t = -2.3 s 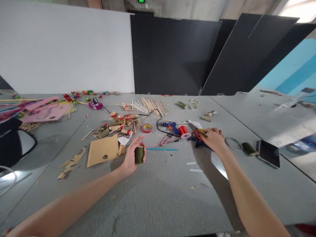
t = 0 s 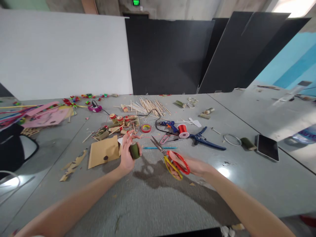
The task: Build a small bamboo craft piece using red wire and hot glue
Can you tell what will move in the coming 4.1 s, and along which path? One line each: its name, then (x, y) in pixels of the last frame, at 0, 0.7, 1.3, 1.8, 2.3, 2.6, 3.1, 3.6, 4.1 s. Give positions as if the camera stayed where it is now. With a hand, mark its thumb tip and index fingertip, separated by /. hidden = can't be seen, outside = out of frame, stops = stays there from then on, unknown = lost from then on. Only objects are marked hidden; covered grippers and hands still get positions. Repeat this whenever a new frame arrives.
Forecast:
green bamboo tube: (134, 151) (135, 153) (137, 153) (149, 165) (152, 170) (155, 167) (152, 164) (151, 163) hidden
red and yellow handled scissors: (171, 160) (176, 150) (181, 146) (211, 129) (206, 132) (209, 133) stops
piece of thin red wire: (136, 138) (136, 138) (137, 139) hidden hidden hidden (164, 155) (176, 148) (176, 142)
left hand: (133, 139)/(134, 132) (133, 142)/(134, 134) (135, 142)/(134, 134) (152, 170)/(158, 167) (154, 176)/(165, 171) (156, 174)/(160, 171) (154, 170)/(162, 165) (153, 169)/(161, 163) (153, 161)/(157, 157)
right hand: (171, 151)/(173, 169) (174, 142)/(175, 156) (175, 140)/(179, 149) (209, 127)/(213, 132) (204, 125)/(204, 129) (160, 164)/(164, 169) (168, 146)/(168, 155) (189, 130)/(187, 134) (197, 127)/(195, 131)

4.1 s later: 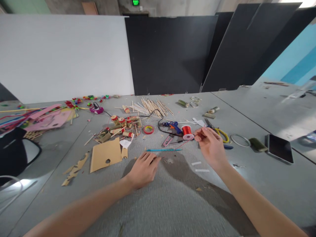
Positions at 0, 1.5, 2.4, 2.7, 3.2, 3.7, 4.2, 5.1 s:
thin wooden stick: hidden hidden hidden hidden hidden (152, 141) (152, 143) (156, 147)
piece of thin red wire: (181, 144) (161, 158) (163, 162) (163, 162) (163, 162) (146, 149) (149, 149) (149, 151)
left hand: (157, 165)/(161, 160) (161, 170)/(162, 173) (161, 170)/(160, 174) (159, 168)/(160, 172) (157, 164)/(158, 169) (147, 146)/(150, 148) (149, 145)/(151, 146) (148, 145)/(150, 153)
right hand: (203, 128)/(201, 132) (165, 166)/(162, 166) (143, 120)/(143, 116) (148, 112)/(149, 110) (177, 95)/(175, 85) (152, 142)/(149, 140) (151, 144)/(149, 139) (153, 148)/(148, 146)

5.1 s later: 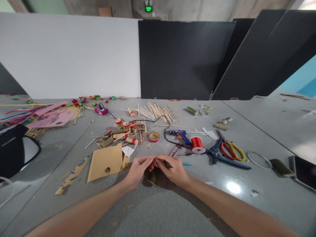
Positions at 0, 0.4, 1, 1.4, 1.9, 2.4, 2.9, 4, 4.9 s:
thin wooden stick: (162, 161) (163, 163) (160, 158) (160, 161) (157, 166) (156, 169) (155, 167) (155, 171) (153, 168)
left hand: (153, 157)/(155, 167) (158, 160)/(159, 164) (156, 158)/(158, 160) (155, 157)/(157, 160) (155, 157)/(156, 163) (156, 159)/(155, 166) (155, 157)/(154, 165) (157, 162)/(155, 172) (155, 157)/(153, 166)
right hand: (158, 162)/(153, 159) (159, 162)/(153, 158) (159, 159)/(155, 155) (157, 161)/(154, 153) (157, 162)/(155, 157) (159, 161)/(156, 161) (161, 163)/(160, 163) (159, 157)/(158, 158) (159, 160)/(154, 160)

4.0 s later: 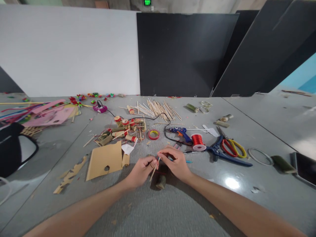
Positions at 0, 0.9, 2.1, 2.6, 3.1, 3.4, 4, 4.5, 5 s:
left hand: (158, 160)/(155, 170) (155, 155)/(153, 164) (155, 155)/(153, 165) (156, 155)/(153, 165) (157, 156)/(155, 165) (157, 156)/(155, 165) (155, 156)/(155, 161) (155, 157)/(154, 157) (155, 155)/(155, 158)
right hand: (160, 154)/(158, 155) (159, 158)/(155, 158) (158, 157)/(156, 159) (158, 159)/(156, 160) (160, 158)/(158, 160) stops

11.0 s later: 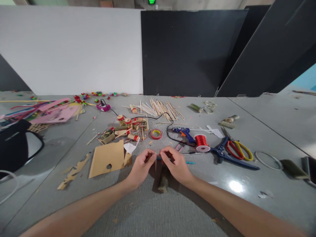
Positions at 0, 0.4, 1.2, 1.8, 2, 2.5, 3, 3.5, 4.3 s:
piece of thin red wire: (159, 155) (157, 156) (159, 161) (158, 156) stops
left hand: (157, 154)/(156, 158) (154, 152)/(154, 157) (160, 161)/(160, 168) (158, 157)/(154, 151) (157, 155)/(156, 147) (156, 153)/(156, 152) (157, 154)/(154, 157) stops
right hand: (162, 153)/(161, 156) (164, 159)/(164, 163) (163, 160)/(161, 162) (160, 154)/(158, 154) (160, 155)/(158, 156) (160, 157)/(158, 158) (161, 158)/(160, 158) (161, 162)/(162, 165) (160, 158)/(157, 158)

